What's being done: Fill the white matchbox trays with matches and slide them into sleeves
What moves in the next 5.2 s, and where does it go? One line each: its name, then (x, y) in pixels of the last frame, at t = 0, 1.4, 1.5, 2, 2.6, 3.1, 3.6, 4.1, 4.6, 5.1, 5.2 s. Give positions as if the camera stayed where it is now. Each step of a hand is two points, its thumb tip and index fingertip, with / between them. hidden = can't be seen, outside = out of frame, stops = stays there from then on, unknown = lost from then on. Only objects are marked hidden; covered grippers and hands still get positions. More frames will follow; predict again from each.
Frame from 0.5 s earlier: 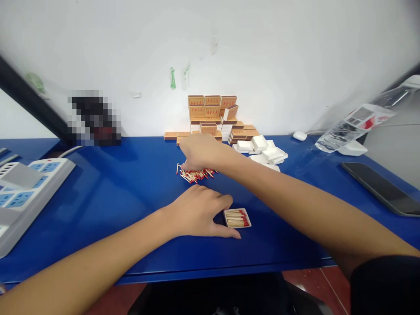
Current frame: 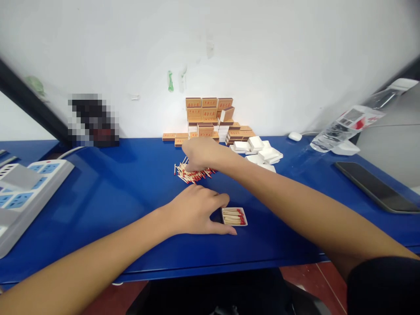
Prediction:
white matchbox tray with matches: (234, 216) (228, 200) stops
red-tipped wooden match: (185, 164) (228, 198) (228, 198) (229, 198) (229, 198) (229, 196) (229, 198) (229, 198) (229, 198) hidden hidden
left hand: (238, 235)/(218, 211) (232, 210)/(215, 198) (232, 211)/(215, 198) (232, 211)/(215, 198) (232, 211)/(216, 197) (232, 211)/(215, 198) (232, 211)/(216, 197) (232, 211)/(216, 197) (232, 211)/(215, 197) (235, 219)/(217, 199) (234, 218)/(217, 199)
right hand: (193, 170)/(190, 162) (231, 203)/(239, 201) (231, 201)/(240, 200) (233, 202)/(242, 202) (240, 200)/(244, 202) (237, 195)/(243, 199) (237, 199)/(244, 201) (237, 200)/(243, 201) (240, 197)/(243, 201) (220, 156)/(222, 157) (219, 156)/(221, 156)

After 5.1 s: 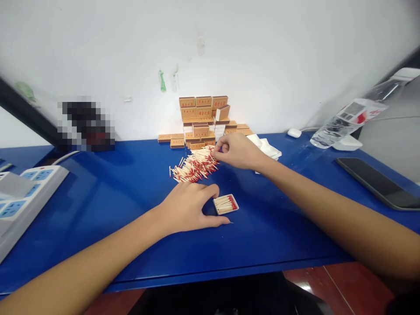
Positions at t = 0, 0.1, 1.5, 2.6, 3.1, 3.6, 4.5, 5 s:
red-tipped wooden match: hidden (211, 156) (222, 190) (221, 196) (226, 198) (221, 201) hidden hidden
left hand: (230, 222)/(213, 202) (230, 222)/(213, 202) (229, 219)/(213, 202) (232, 224)/(205, 211) (231, 218)/(211, 203) (228, 215)/(208, 204) (227, 215)/(216, 199) (227, 215)/(215, 200)
right hand: (216, 157)/(218, 158) (214, 156)/(216, 157) (229, 192)/(231, 194) (224, 195)/(241, 202) (230, 200)/(236, 204) (224, 203)/(230, 205) (207, 157)/(207, 156) (208, 159)/(210, 160)

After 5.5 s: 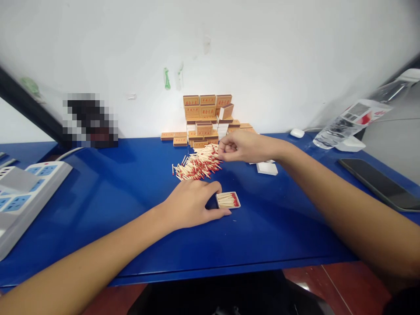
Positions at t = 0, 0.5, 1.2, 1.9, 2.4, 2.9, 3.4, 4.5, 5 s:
red-tipped wooden match: (218, 157) (225, 199) (227, 198) (227, 198) (227, 197) hidden hidden hidden hidden
red-tipped wooden match: hidden hidden hidden hidden hidden hidden hidden (227, 169) (225, 201)
right hand: (221, 160)/(226, 161) (233, 204)/(240, 202) (234, 200)/(242, 201) (233, 201)/(241, 201) (232, 200)/(241, 200) (235, 193)/(240, 196) (227, 165)/(229, 167) (222, 169)/(226, 170) (233, 199)/(234, 199)

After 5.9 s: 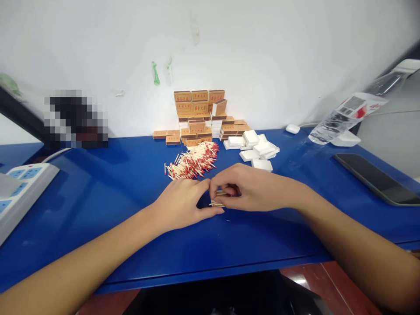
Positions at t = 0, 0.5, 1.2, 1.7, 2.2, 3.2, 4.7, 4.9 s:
right hand: (223, 203)/(218, 205) (226, 203)/(211, 212) (221, 206)/(216, 212) (219, 207)/(221, 212) (226, 202)/(226, 204) (231, 199)/(235, 202) (203, 165)/(205, 168) (202, 166)/(205, 168)

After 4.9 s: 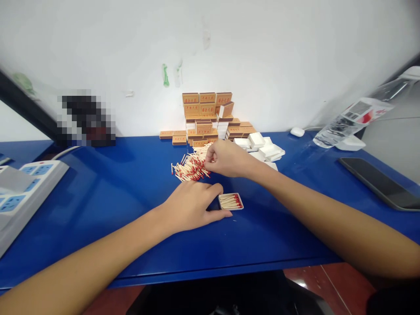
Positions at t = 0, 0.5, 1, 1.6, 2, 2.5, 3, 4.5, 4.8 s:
red-tipped wooden match: hidden (203, 168) (217, 160) (230, 200) (228, 200) (232, 199) (232, 198) hidden hidden
right hand: (210, 166)/(212, 169) (207, 167)/(210, 168) (219, 161)/(223, 164) (236, 199)/(238, 201) (233, 201)/(242, 204) (236, 197)/(242, 199) (238, 199)/(244, 200) (213, 152)/(210, 151) (215, 153)/(219, 150)

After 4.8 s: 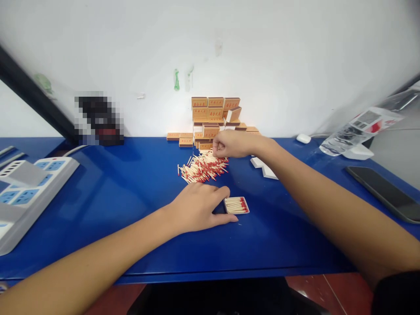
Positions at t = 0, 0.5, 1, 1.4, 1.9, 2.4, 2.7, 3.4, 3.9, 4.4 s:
white matchbox tray with matches: (236, 206) (236, 206) (237, 204) (237, 204) (238, 205) (238, 205) (238, 204) (237, 201) (234, 195) (235, 198)
red-tipped wooden match: (214, 154) (217, 155) (234, 195) (236, 201) (239, 201) (239, 200) hidden hidden hidden hidden
left hand: (238, 218)/(223, 201) (237, 219)/(223, 201) (238, 218)/(223, 201) (237, 216)/(223, 200) (237, 216)/(224, 201) (238, 216)/(223, 201) (238, 216)/(224, 200) (238, 213)/(225, 197) (234, 204)/(221, 192) (238, 212)/(223, 194)
right hand: (222, 155)/(226, 153) (225, 155)/(227, 154) (238, 200)/(245, 199) (240, 203)/(246, 203) (245, 200)/(251, 204) (245, 198)/(249, 202) (245, 197)/(249, 199) (269, 156)/(271, 159) (260, 153)/(262, 157) (246, 130)/(248, 125)

